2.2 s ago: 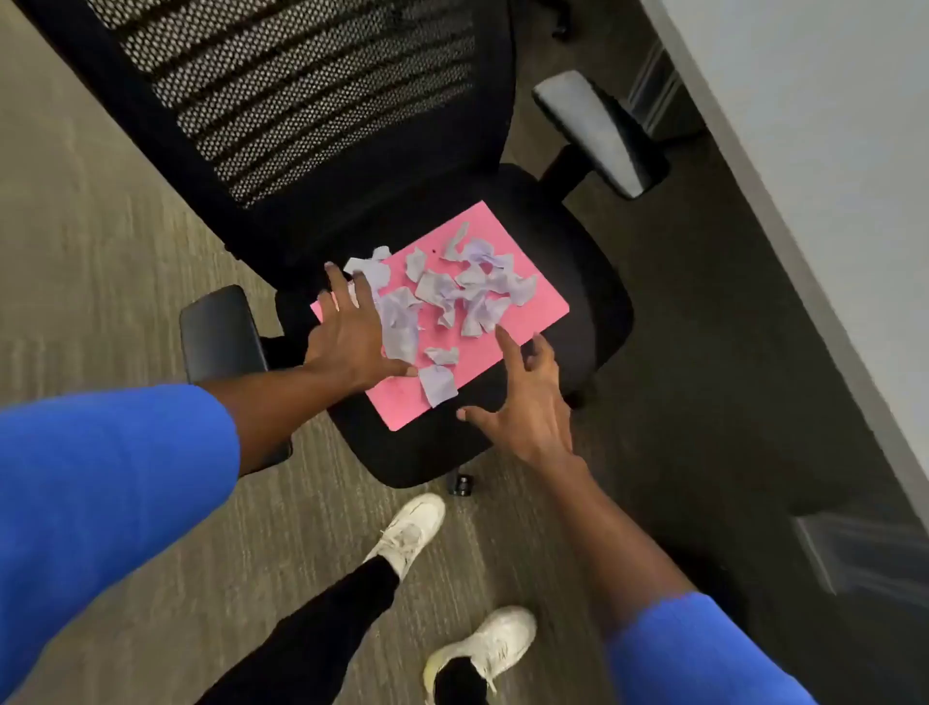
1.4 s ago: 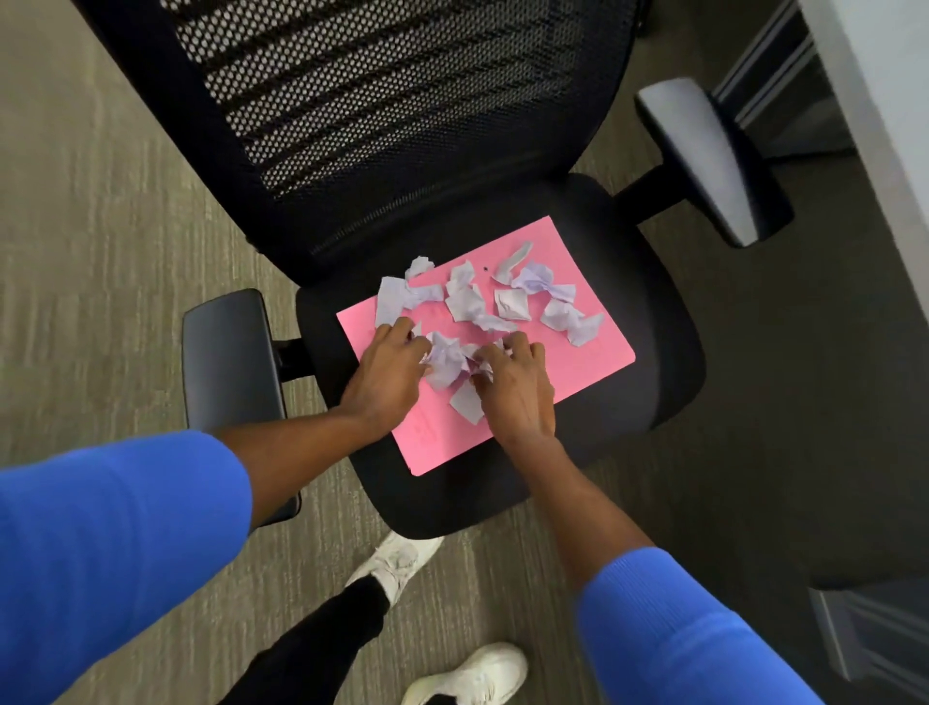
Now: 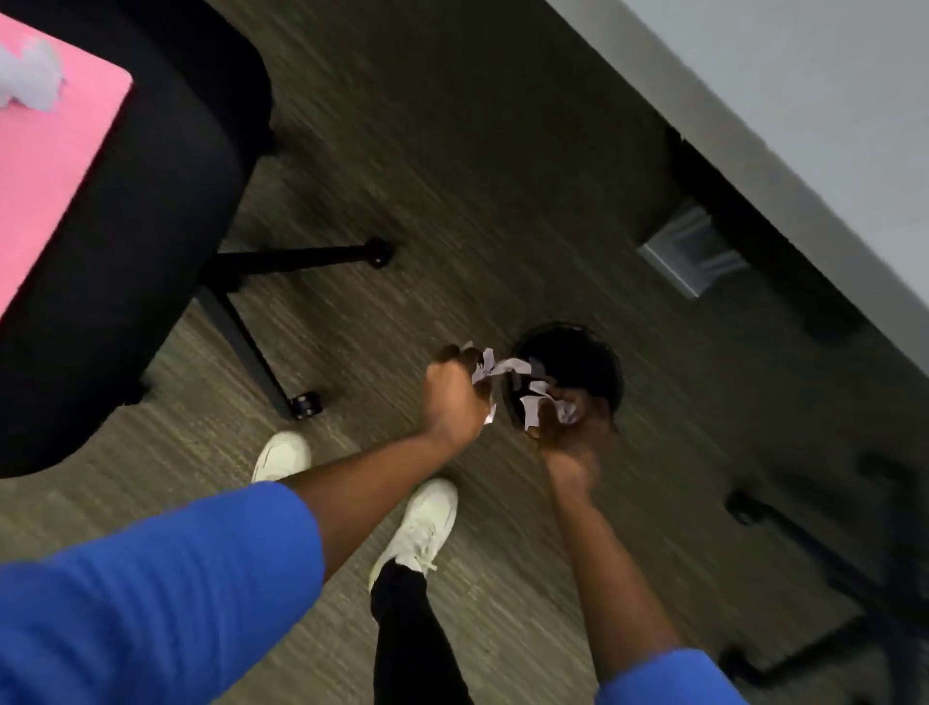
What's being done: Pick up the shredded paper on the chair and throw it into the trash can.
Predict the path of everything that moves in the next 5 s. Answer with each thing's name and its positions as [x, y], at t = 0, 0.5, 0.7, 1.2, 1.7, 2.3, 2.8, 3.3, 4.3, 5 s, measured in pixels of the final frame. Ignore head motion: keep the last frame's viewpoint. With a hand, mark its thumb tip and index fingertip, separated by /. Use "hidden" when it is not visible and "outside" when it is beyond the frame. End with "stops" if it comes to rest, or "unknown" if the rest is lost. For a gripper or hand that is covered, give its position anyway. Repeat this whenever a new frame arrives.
bunch of white paper scraps: [489, 369] [550, 367] [550, 369] hidden hidden hidden hidden hidden hidden hidden
bunch of white paper scraps: [544, 406] [584, 386] hidden hidden hidden hidden hidden hidden hidden hidden
bunch of white paper scraps: outside outside outside outside outside outside outside outside [424, 356] [568, 374]
bunch of white paper scraps: [29, 74] [29, 74] [29, 74] [29, 74] [29, 74] [29, 74] outside [7, 141] [512, 374] [588, 386]
left hand: [483, 383]/[482, 369] [561, 388]/[545, 360] [559, 392]/[554, 377] [454, 415]/[449, 420] [79, 263]/[32, 259] outside outside outside [416, 376]/[427, 361] [578, 388]/[562, 373]
right hand: [548, 401]/[553, 399] [576, 385]/[592, 382] [586, 394]/[598, 386] [480, 363]/[496, 334] [179, 245]/[199, 184] outside outside outside [503, 383]/[509, 380] [579, 388]/[587, 389]

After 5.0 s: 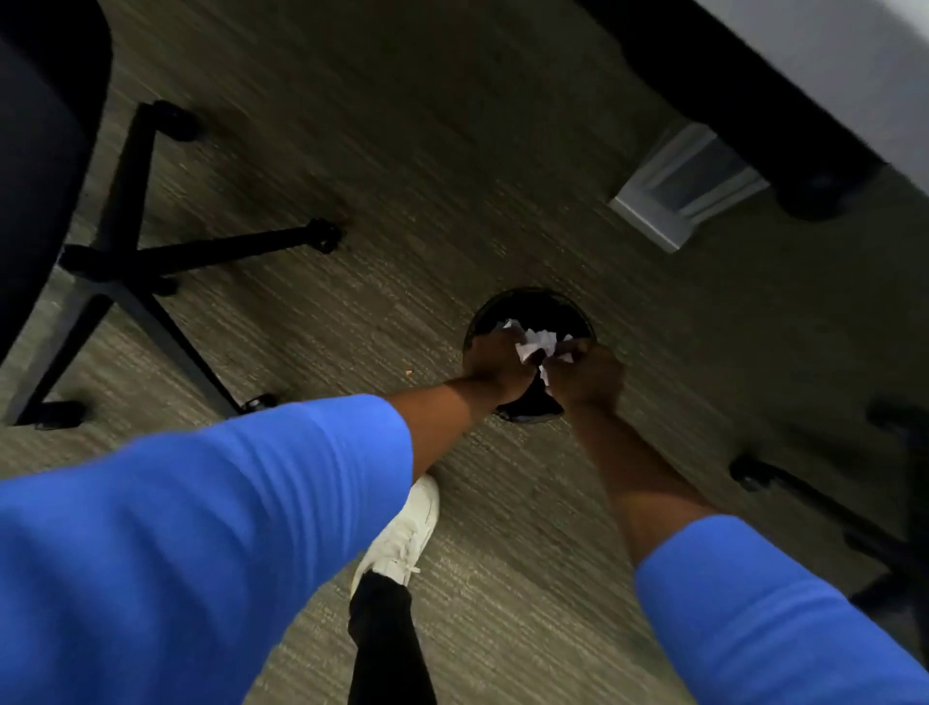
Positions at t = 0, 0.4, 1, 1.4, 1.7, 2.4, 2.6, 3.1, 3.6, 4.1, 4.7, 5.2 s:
bunch of white paper scraps: [528, 342] [497, 344] hidden hidden hidden hidden hidden hidden hidden hidden hidden hidden
bunch of white paper scraps: [556, 353] [516, 353] hidden hidden hidden hidden hidden hidden hidden hidden hidden hidden
bunch of white paper scraps: outside outside outside outside outside outside outside outside outside outside [437, 341] [531, 348]
bunch of white paper scraps: outside outside outside outside outside outside outside outside outside [115, 280] [516, 385] [568, 360]
left hand: [541, 355]/[523, 342] [509, 389]/[499, 385] [100, 357]/[103, 361] outside outside outside outside outside outside outside [431, 351]/[427, 348] [535, 359]/[528, 352]
right hand: [544, 356]/[555, 357] [542, 361]/[554, 354] [224, 250]/[238, 212] outside outside outside outside outside outside [94, 296]/[81, 272] [509, 394]/[509, 383] [557, 367]/[562, 352]

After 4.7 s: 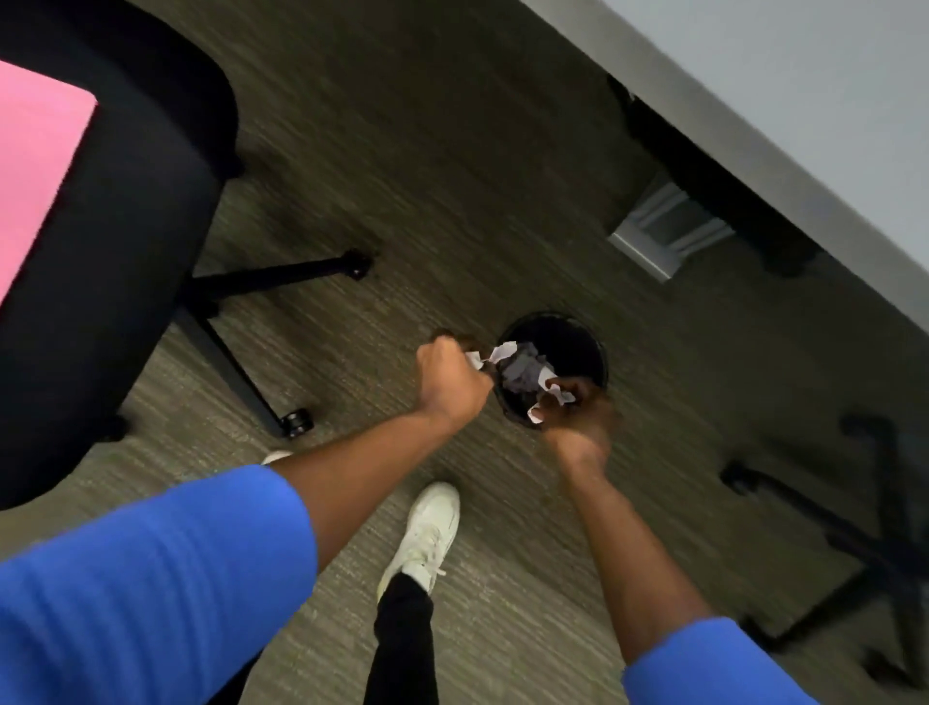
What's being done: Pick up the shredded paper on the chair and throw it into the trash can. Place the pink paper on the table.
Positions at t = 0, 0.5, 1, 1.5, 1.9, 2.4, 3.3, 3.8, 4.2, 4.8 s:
bunch of white paper scraps: [489, 356] [558, 364] [552, 365] hidden hidden hidden hidden hidden hidden hidden
bunch of white paper scraps: [550, 394] [588, 374] [557, 371] hidden hidden hidden hidden hidden hidden hidden
pink paper: [29, 160] [29, 160] [29, 160] [29, 160] [29, 160] [29, 160] outside outside outside outside
left hand: [484, 364]/[479, 362] [562, 373]/[554, 367] [540, 376]/[541, 375] [402, 368]/[400, 378] [128, 279]/[136, 285] outside outside outside unknown
right hand: [545, 401]/[545, 392] [580, 380]/[583, 367] [564, 383]/[573, 371] [471, 361]/[476, 336] [260, 312]/[257, 282] outside/[13, 250] [92, 346]/[75, 276] [151, 352]/[200, 193] unknown

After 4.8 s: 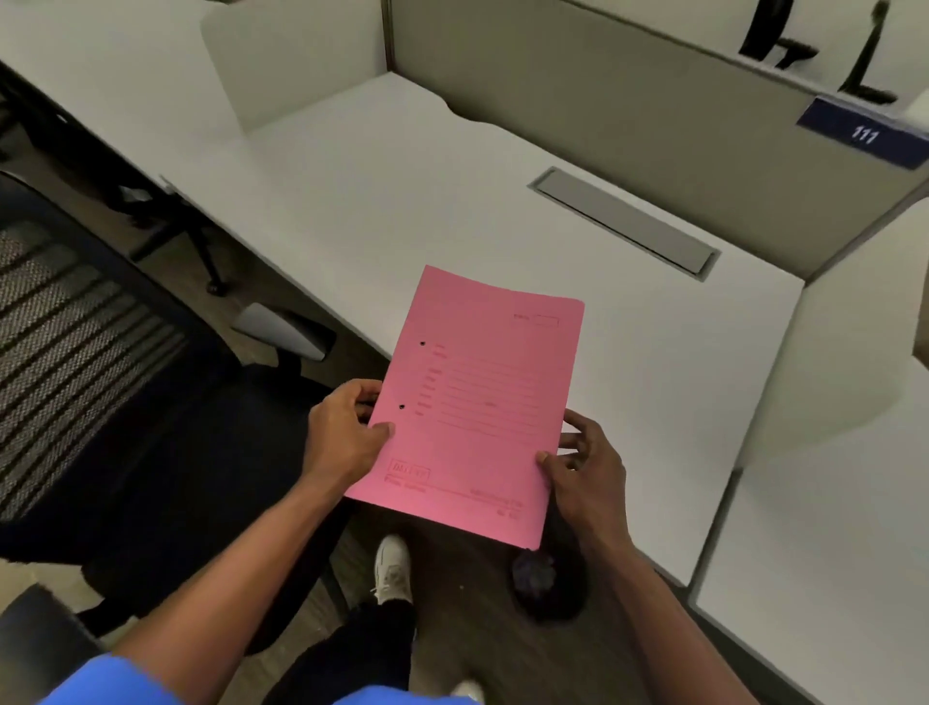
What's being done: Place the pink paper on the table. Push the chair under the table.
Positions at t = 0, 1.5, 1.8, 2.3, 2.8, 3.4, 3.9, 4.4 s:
pink paper: [472, 406] [475, 220] [483, 202] [488, 183] [495, 181] [485, 169] stops
left hand: [395, 423]/[385, 386] [439, 212]/[435, 192] [449, 192]/[448, 177] [466, 178]/[454, 159] [473, 172]/[461, 154] [461, 154]/[455, 143] [402, 224]/[405, 225] [330, 342]/[325, 346]
right hand: [539, 447]/[563, 411] [507, 238]/[525, 210] [506, 221]/[516, 194] [514, 198]/[520, 190] [514, 196]/[520, 190] [512, 201]/[522, 192] [485, 252]/[490, 241] [450, 339]/[462, 328]

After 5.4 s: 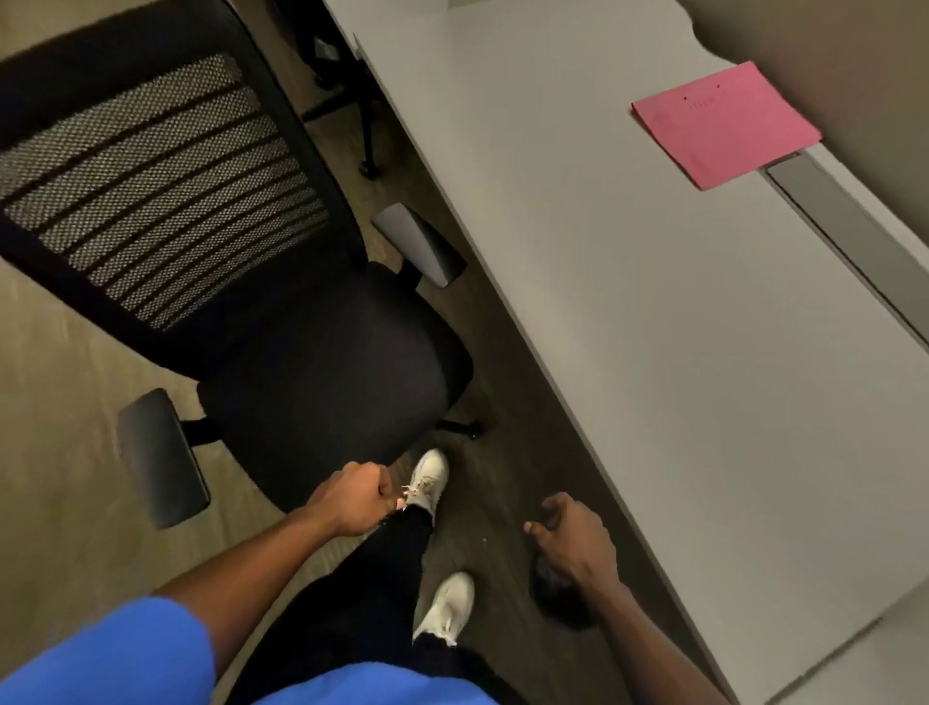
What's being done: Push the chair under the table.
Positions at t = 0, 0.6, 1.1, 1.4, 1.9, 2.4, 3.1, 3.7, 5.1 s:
black mesh-back office chair: [283, 317] [283, 317] [283, 317] [283, 317] [272, 314] [261, 330] [279, 352] [296, 369] [294, 387]
left hand: [400, 504]/[385, 504] [264, 525]/[249, 527] [87, 402]/[76, 402] [39, 314]/[25, 292] outside/[26, 242] outside/[23, 335] [7, 421]/[57, 434] [78, 486]/[90, 515] [27, 219]/[76, 198]
right hand: [526, 523]/[541, 505] [416, 560]/[436, 541] [238, 492]/[270, 477] [132, 484]/[177, 457] [131, 512]/[181, 473] [180, 555]/[226, 511] [296, 582]/[309, 543] [279, 582]/[315, 529] outside/[12, 455]

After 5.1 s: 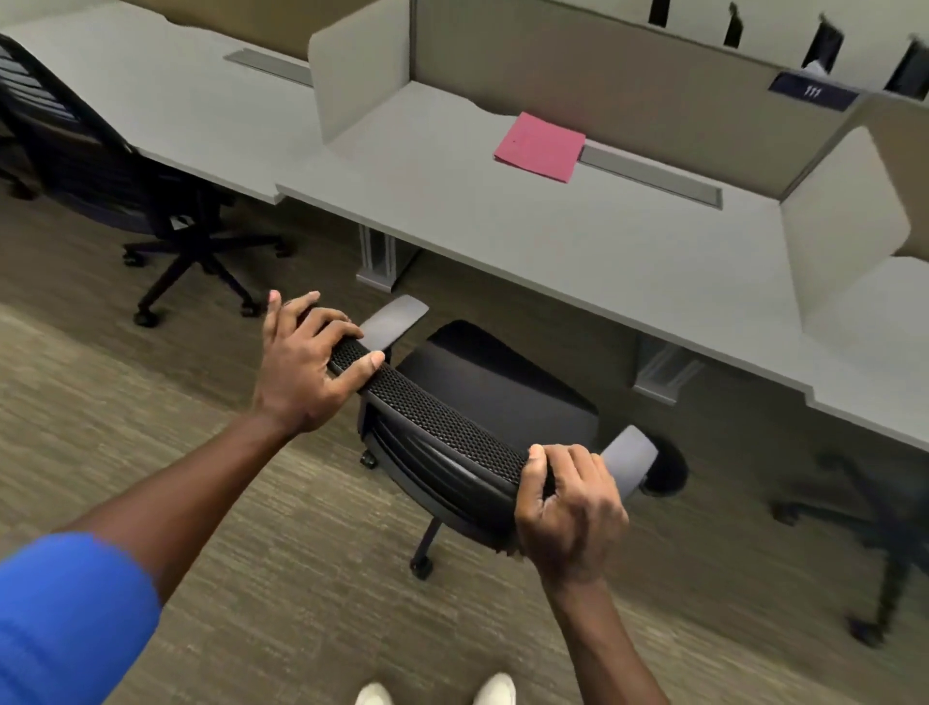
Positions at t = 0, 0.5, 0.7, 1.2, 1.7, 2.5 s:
black mesh-back office chair: [464, 436] [495, 391] [510, 370] [526, 338] [535, 323] [533, 317]
left hand: [374, 352]/[355, 337] [428, 309]/[413, 310] [461, 287]/[439, 292] [502, 238]/[478, 247] [511, 218]/[491, 228] [512, 212]/[489, 220]
right hand: [547, 447]/[540, 465] [610, 378]/[602, 390] [630, 344]/[620, 356] [648, 282]/[641, 297] [652, 258]/[645, 275] [648, 251]/[642, 270]

